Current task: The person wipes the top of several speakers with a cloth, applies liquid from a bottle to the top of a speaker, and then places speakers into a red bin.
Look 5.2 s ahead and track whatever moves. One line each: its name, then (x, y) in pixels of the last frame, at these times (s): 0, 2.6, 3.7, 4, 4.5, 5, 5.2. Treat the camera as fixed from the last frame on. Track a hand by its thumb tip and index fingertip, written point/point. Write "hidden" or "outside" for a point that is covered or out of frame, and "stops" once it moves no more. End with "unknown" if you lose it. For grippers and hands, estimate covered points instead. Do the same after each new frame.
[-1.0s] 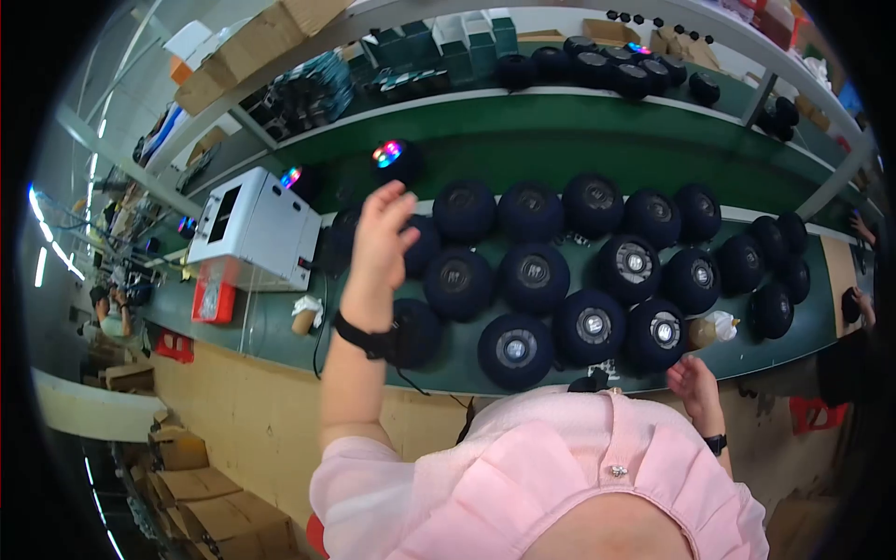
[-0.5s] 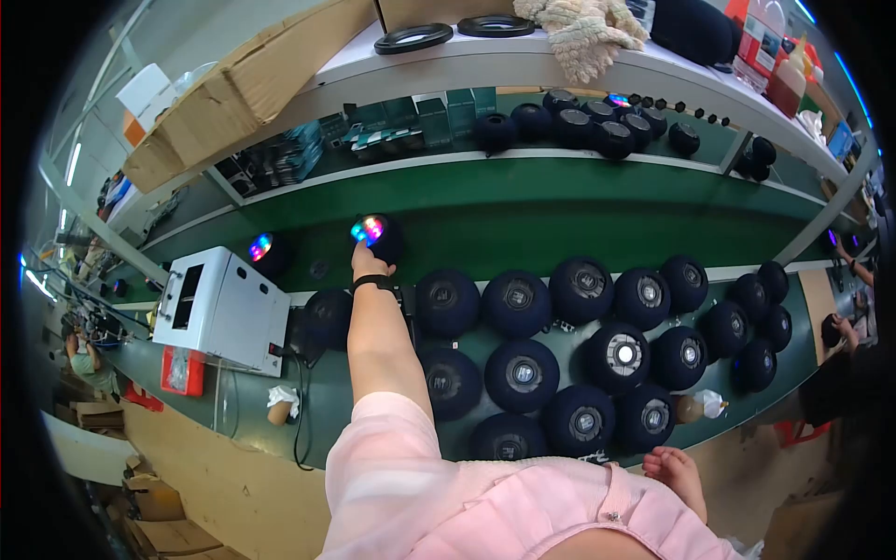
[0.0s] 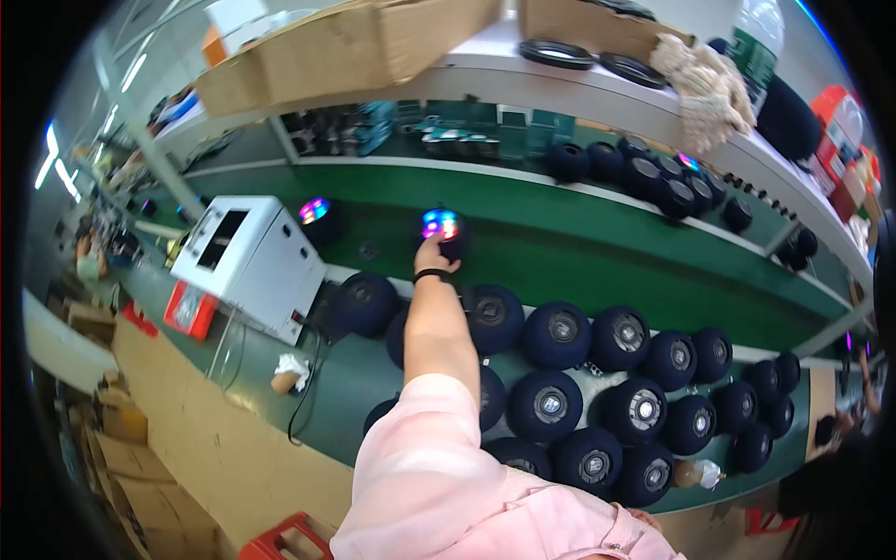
navy round speaker with LED lights: (442, 234) hidden (358, 372) stops
navy round speaker with LED lights: (322, 220) (350, 224) (269, 337) (292, 419) (325, 424) stops
left hand: (438, 234)/(437, 234) (342, 215)/(335, 229) (254, 367)/(234, 331) (317, 437)/(269, 417) (358, 449)/(337, 431) (411, 479)/(403, 470) (468, 503)/(467, 497)
right hand: (644, 497)/(638, 493) (398, 253)/(392, 261) (614, 500)/(606, 488) (604, 512)/(595, 504) (614, 514)/(607, 508) (662, 503)/(654, 511) (641, 509)/(636, 520)

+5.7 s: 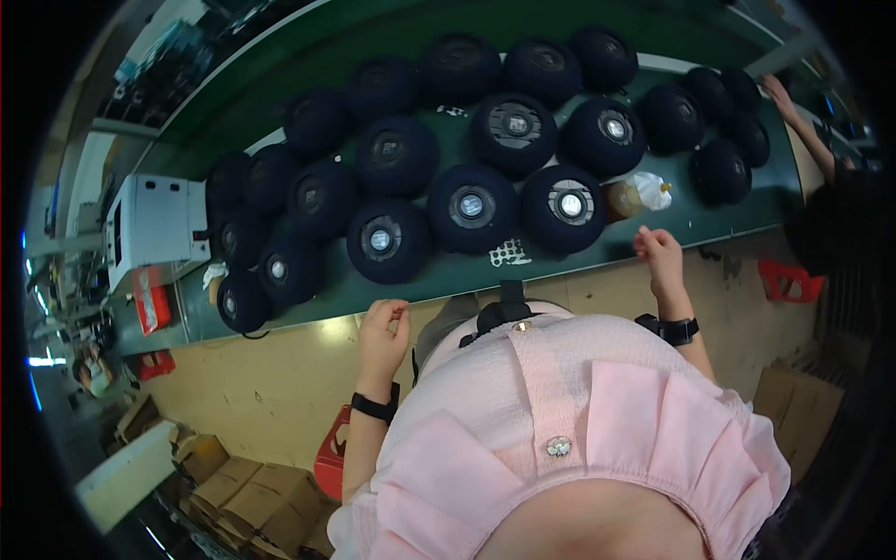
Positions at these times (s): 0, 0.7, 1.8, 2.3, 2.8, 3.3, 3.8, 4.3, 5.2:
cardboard tube with white cloth: (214, 284) (214, 284) (204, 241) (219, 234) (224, 231) (195, 316) (231, 304) (194, 315) (198, 314)
left hand: (406, 312)/(407, 307) (224, 333)/(217, 335) (199, 245)/(187, 231) (210, 237)/(199, 223) (213, 235)/(204, 221) (175, 320)/(165, 312) (213, 309)/(198, 300) (182, 322)/(170, 322) (192, 315)/(179, 313)
right hand: (638, 233)/(643, 233) (625, 220)/(647, 193) (617, 256)/(598, 262) (611, 258)/(590, 259) (608, 256)/(590, 243) (619, 256)/(603, 249) (618, 254)/(596, 247) (612, 255)/(586, 246) (610, 215)/(632, 196)

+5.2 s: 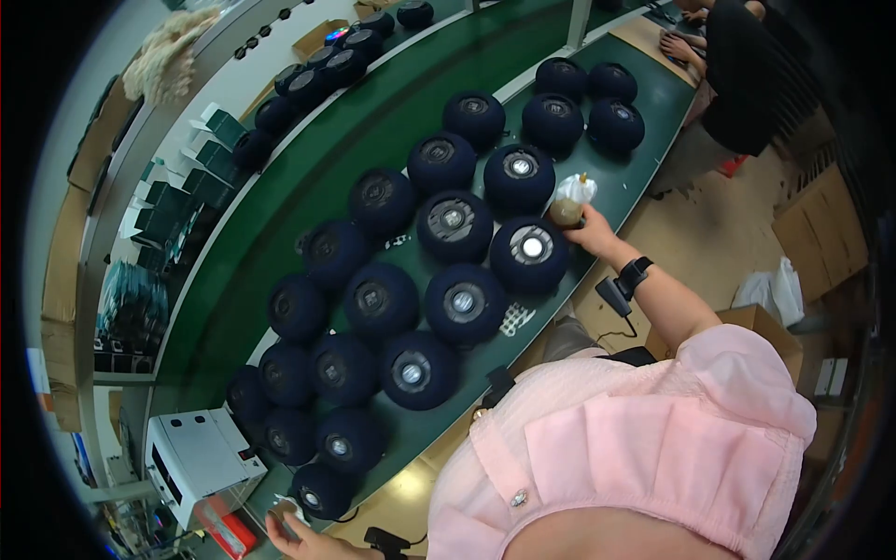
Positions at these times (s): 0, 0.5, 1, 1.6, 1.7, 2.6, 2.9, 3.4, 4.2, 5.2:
navy round speaker: (529, 253) (529, 253) hidden hidden hidden (532, 254) (526, 259) (523, 270) (525, 258) (533, 249)
squeeze bottle of amber liquid with tissue-wrapped nozzle: (568, 207) (628, 157) (635, 125) (620, 127) (620, 123) (622, 67) (604, 76) (590, 97) (577, 138) (578, 144)
left hand: (285, 513)/(270, 518) (628, 206)/(590, 173) (653, 147)/(616, 114) (635, 145)/(612, 126) (634, 143)/(610, 125) (549, 182)/(533, 177) (525, 208)/(508, 202) (541, 278)/(498, 265) (565, 264)/(543, 244) (550, 264)/(541, 233)
right hand: (562, 233)/(567, 206) (644, 184)/(608, 160) (660, 132)/(620, 133) (638, 113)/(607, 121) (634, 107)/(606, 115) (634, 49)/(606, 56) (613, 55)/(587, 65) (599, 73)/(572, 89) (589, 103)/(561, 126) (595, 119)/(576, 121)

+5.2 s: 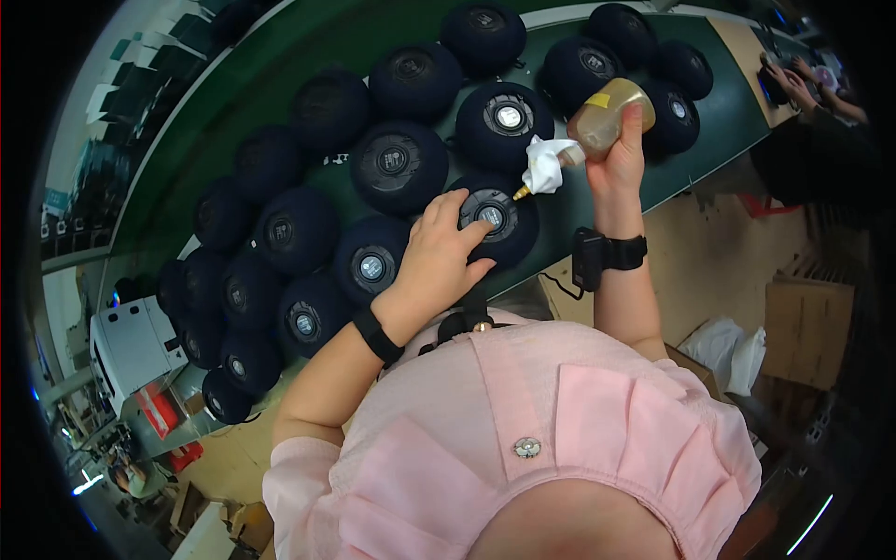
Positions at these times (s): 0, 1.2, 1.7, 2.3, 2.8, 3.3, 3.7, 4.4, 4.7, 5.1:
squeeze bottle of amber liquid with tissue-wrapped nozzle: (599, 125) (563, 111) (596, 136) (628, 169) (600, 134) (593, 126) (592, 134) (552, 122) (536, 120) (546, 120)
left hand: (486, 267)/(489, 226) (495, 270)/(500, 245) (505, 275)/(503, 242) (519, 259)/(515, 249) (515, 254)/(515, 253) (512, 253)/(512, 249) (462, 238)/(463, 207) (463, 256)/(452, 237) (463, 256)/(454, 235) (473, 260)/(467, 233)
right hand: (639, 107)/(613, 94) (571, 87)/(587, 71) (634, 115)/(610, 106) (665, 154)/(647, 141) (619, 111)/(619, 99) (607, 102)/(609, 90) (630, 115)/(609, 105) (565, 98)/(566, 89) (541, 97)/(554, 86) (537, 106)/(568, 86)

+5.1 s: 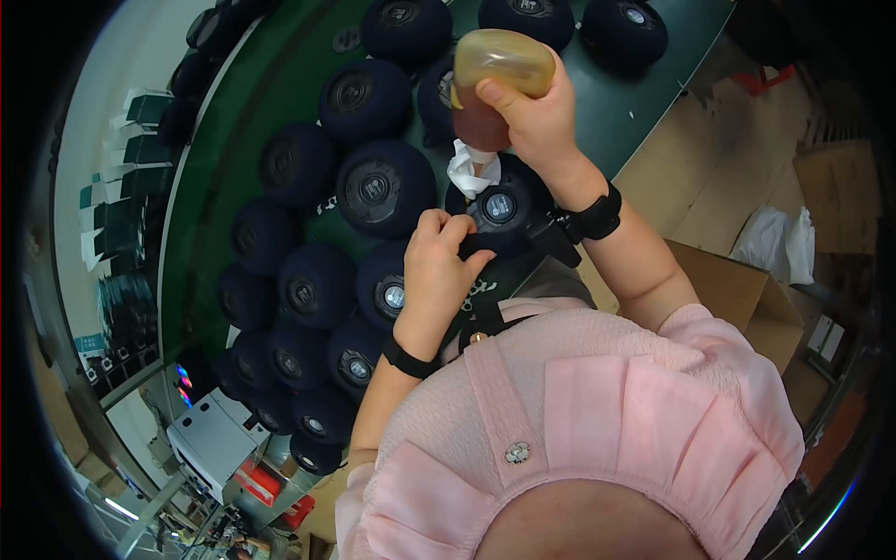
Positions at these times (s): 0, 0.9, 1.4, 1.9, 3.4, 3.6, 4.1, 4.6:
navy round speaker: (500, 206) (508, 207) (508, 207) (509, 206) (559, 175) (559, 175) (558, 173) (606, 62)
squeeze bottle of amber liquid with tissue-wrapped nozzle: (493, 92) (566, 117) (538, 121) (546, 125) (664, 73) (690, 116) (654, 178) (663, 109)
left hand: (486, 257)/(469, 234) (505, 264)/(487, 252) (505, 263)/(485, 251) (506, 261)/(487, 243) (380, 46)/(359, 37) (432, 114)/(404, 87) (556, 216)/(485, 168) (559, 118)/(545, 83)
right hand: (474, 83)/(501, 46) (590, 85)/(572, 75) (535, 101)/(543, 78) (551, 99)/(550, 83) (707, 45)/(655, 38) (726, 89)/(683, 80) (682, 154)/(651, 151) (694, 100)/(654, 82)

